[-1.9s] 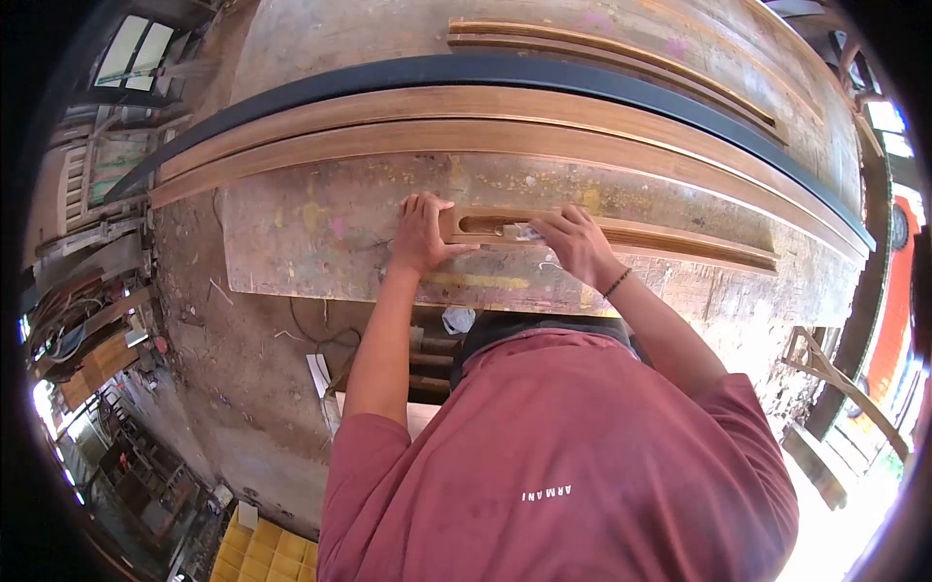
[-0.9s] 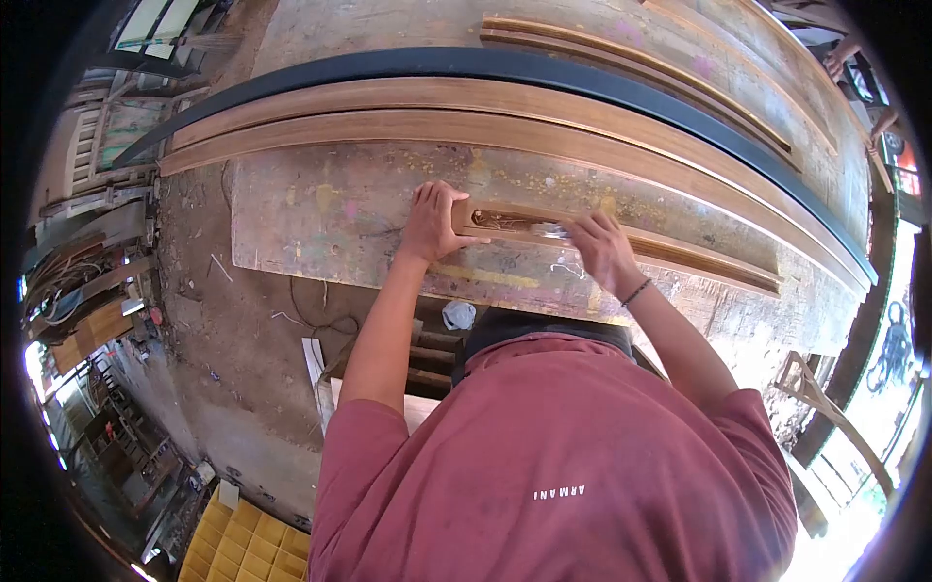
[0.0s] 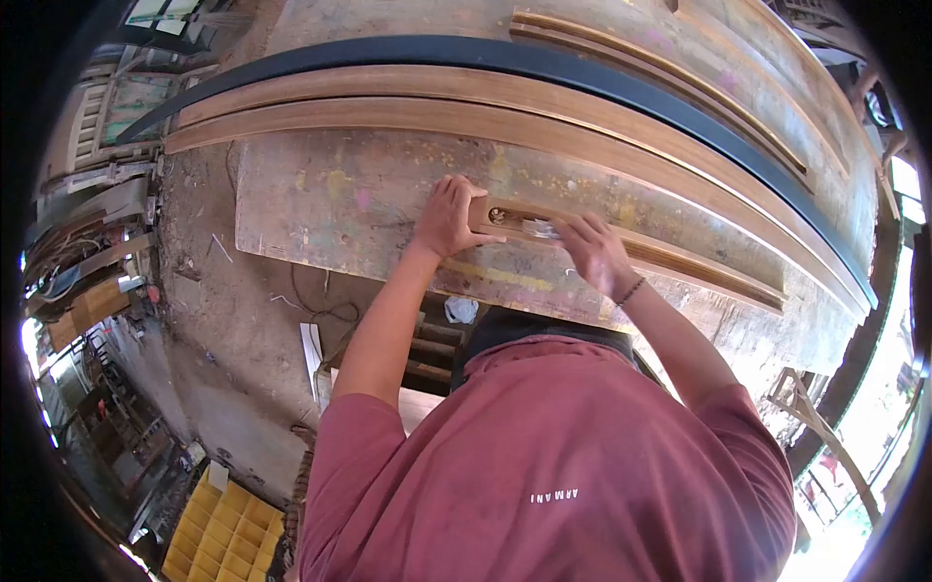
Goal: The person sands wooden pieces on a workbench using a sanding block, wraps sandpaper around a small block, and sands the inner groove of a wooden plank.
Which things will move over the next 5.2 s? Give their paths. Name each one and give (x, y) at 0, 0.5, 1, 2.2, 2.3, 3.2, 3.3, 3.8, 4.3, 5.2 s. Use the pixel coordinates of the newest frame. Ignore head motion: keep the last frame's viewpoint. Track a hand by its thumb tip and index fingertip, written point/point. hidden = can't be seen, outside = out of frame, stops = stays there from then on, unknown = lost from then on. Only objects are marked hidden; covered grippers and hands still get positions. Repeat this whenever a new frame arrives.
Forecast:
small sanding block wrapped in sandpaper: (542, 228) (571, 234) (572, 229) (554, 229) (540, 226) (507, 218) (514, 221) (565, 230) (626, 246) (679, 266)
short grooved wooden plank: (641, 252) (643, 250) (643, 249) (638, 248) (633, 246) (630, 245) (631, 247) (649, 251) (663, 257) (656, 259)
right hand: (564, 246)/(558, 221) (588, 244)/(587, 226) (585, 240)/(586, 217) (562, 241)/(560, 219) (553, 245)/(552, 223) (520, 234)/(517, 214) (531, 239)/(528, 217) (580, 245)/(578, 221) (638, 262)/(639, 237) (687, 280)/(686, 263)

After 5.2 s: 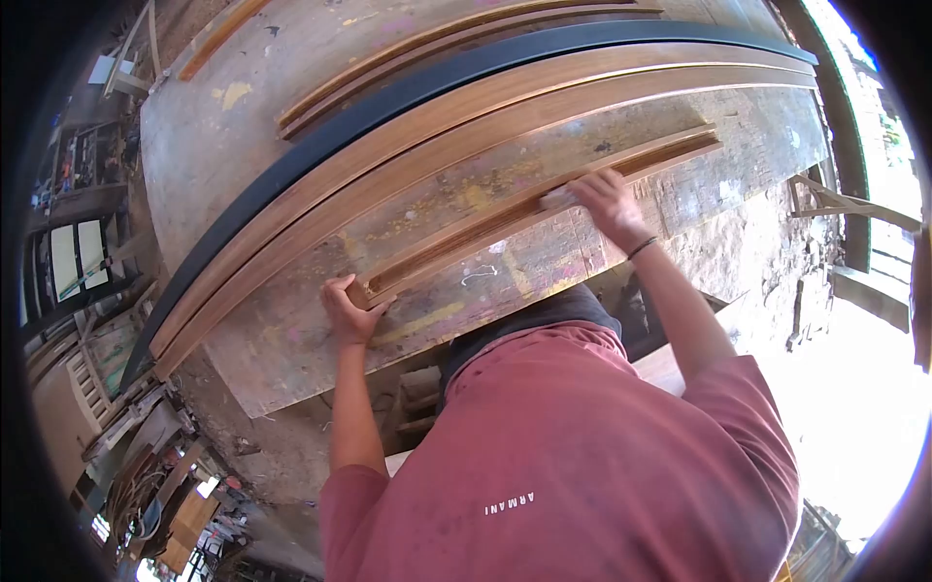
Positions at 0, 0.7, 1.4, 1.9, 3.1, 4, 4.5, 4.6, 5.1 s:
small sanding block wrapped in sandpaper: (559, 198) (552, 204) (630, 170) (658, 160) (674, 155) (695, 148) (709, 144) (692, 149) (642, 167)
short grooved wooden plank: (539, 207) (559, 193) (587, 181) (591, 182) (627, 169) (622, 168) (622, 169) (620, 167) (609, 172)
left hand: (394, 297)/(351, 277) (528, 234)/(501, 202) (528, 230)/(500, 202) (523, 234)/(495, 201) (615, 191)/(606, 156) stops
right hand: (578, 203)/(563, 190) (574, 214)/(560, 199) (643, 171)/(636, 160) (670, 162)/(662, 151) (687, 158)/(676, 145) (704, 148)/(696, 141) (718, 148)/(710, 137) (700, 152)/(691, 138) (659, 169)/(647, 164)

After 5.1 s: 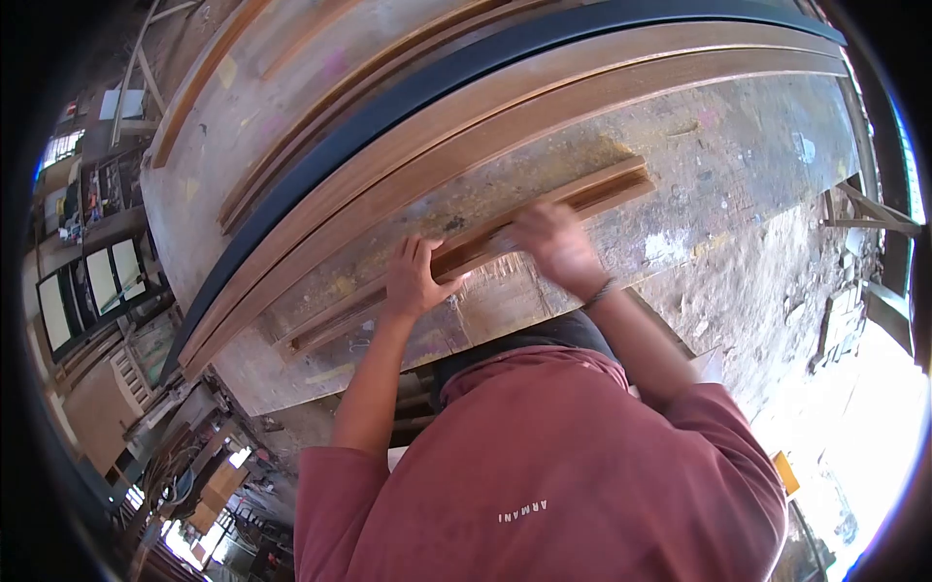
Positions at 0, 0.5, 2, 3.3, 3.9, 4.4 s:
small sanding block wrapped in sandpaper: (505, 240) (466, 257) (581, 207) (612, 190) stops
short grooved wooden plank: (459, 255) (445, 260) (438, 265) (447, 258) (457, 258) (477, 251)
left hand: (463, 274)/(439, 242) (459, 279)/(439, 246) (460, 275)/(436, 245) (463, 275)/(438, 245) (575, 227)/(567, 188) (599, 209)/(596, 192)
right hand: (531, 239)/(517, 233) (493, 258)/(481, 246) (594, 209)/(587, 198) (632, 190)/(626, 172) (631, 195)/(629, 169) (634, 192)/(631, 180)

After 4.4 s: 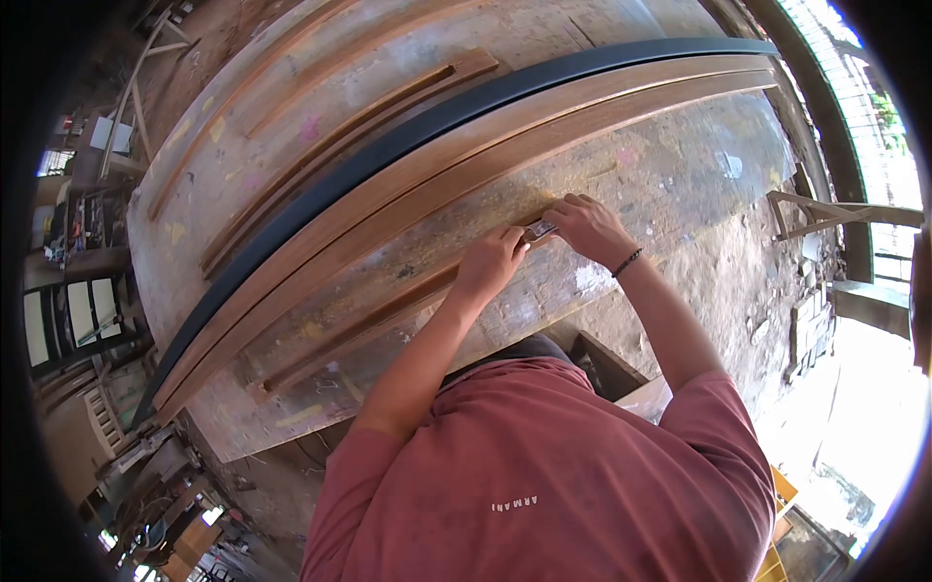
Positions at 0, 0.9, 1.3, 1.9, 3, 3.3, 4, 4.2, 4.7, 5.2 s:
small sanding block wrapped in sandpaper: (540, 228) (530, 233) (353, 333) (347, 336) (316, 356) (276, 383) (284, 374) (289, 371) (289, 372) (272, 377)
short grooved wooden plank: (422, 291) (406, 308) (378, 322) (370, 325) (335, 344) (344, 338) (347, 335) (342, 338) (340, 338) (319, 350)
left hand: (525, 247)/(521, 233) (328, 366)/(298, 346) (326, 367)/(295, 350) (328, 371)/(298, 350) (267, 405)/(250, 387) (268, 405)/(250, 385) (268, 405)/(250, 385) (267, 405)/(248, 387) (267, 405)/(249, 387) (261, 403)/(233, 386)
right hand: (556, 229)/(552, 219) (550, 229)/(544, 222) (374, 334)/(358, 325) (362, 337)/(354, 329) (321, 358)/(318, 346) (287, 382)/(280, 374) (292, 374)/(288, 365) (296, 372)/(291, 362) (293, 374)/(290, 361) (270, 377)/(269, 363)

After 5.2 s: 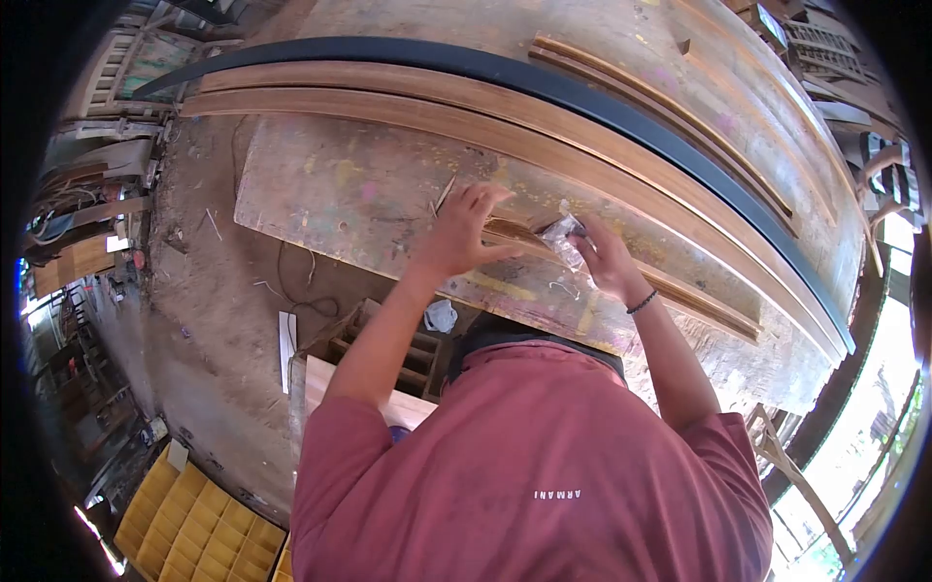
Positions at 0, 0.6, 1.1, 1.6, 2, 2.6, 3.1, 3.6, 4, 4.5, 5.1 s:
small sanding block wrapped in sandpaper: (564, 239) (563, 272) (556, 268) (545, 236) (537, 236) (538, 259) (537, 254) (540, 250) (529, 265) (540, 270) (549, 270)
left hand: (513, 244)/(510, 192) (546, 253)/(549, 237) (550, 280)/(540, 261) (479, 241)/(463, 196) (523, 246)/(511, 198) (523, 243)/(508, 222) (525, 248)/(517, 228) (532, 255)/(527, 231) (518, 274)/(513, 235) (537, 284)/(535, 234) (556, 278)/(541, 244)
right hand: (571, 240)/(572, 223) (572, 267)/(558, 253) (563, 268)/(548, 248) (548, 244)/(563, 228) (544, 223)/(527, 226) (542, 233)/(526, 239) (535, 239)/(527, 223) (546, 229)/(558, 203) (537, 292)/(541, 280) (551, 295)/(549, 288) (558, 258)/(558, 243)

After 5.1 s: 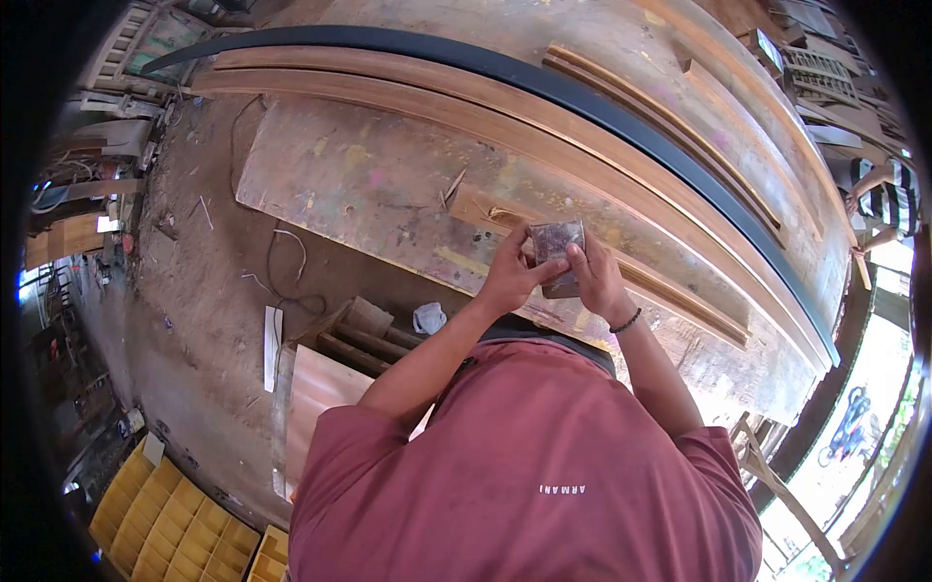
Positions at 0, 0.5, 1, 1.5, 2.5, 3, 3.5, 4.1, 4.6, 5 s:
small sanding block wrapped in sandpaper: (558, 258) (547, 227) (534, 224) (545, 227) (531, 226) (548, 231) (557, 238) (514, 221) (498, 215) (598, 257)
left hand: (565, 265)/(551, 232) (497, 215)/(486, 199) (448, 189)/(444, 178) (498, 233)/(502, 213) (503, 236)/(499, 189) stops
right hand: (568, 245)/(566, 234) (549, 236)/(565, 225) (534, 234)/(551, 223) (545, 236)/(562, 226) (535, 236)/(549, 224) (549, 241)/(562, 229) (557, 248)/(570, 235) (520, 231)/(534, 222) (527, 223)/(527, 212) (595, 264)/(593, 241)

